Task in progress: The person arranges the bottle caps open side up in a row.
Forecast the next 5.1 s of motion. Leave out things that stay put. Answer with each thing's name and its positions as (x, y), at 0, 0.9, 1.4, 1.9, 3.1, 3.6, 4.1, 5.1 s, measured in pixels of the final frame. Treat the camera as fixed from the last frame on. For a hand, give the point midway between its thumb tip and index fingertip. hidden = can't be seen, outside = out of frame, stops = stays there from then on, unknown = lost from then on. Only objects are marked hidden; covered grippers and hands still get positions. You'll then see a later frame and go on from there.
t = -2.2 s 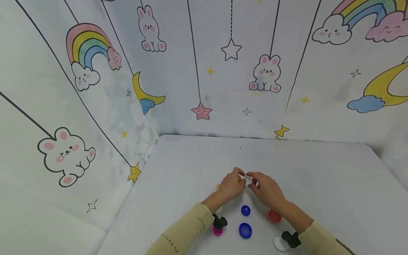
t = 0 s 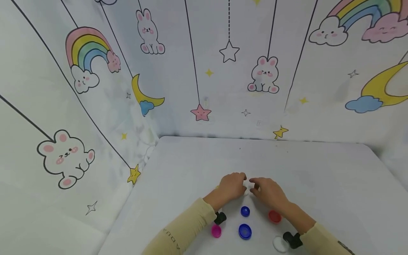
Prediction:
small white bottle cap: hidden (271, 188) (271, 190) (271, 190) (274, 181) (273, 178) (273, 179) (269, 178)
left hand: (247, 186) (267, 189) (269, 192) (268, 192) (273, 182) (272, 179) (271, 180) (269, 180)
right hand: (253, 187) (276, 191) (275, 193) (274, 192) (276, 183) (276, 180) (274, 180) (272, 180)

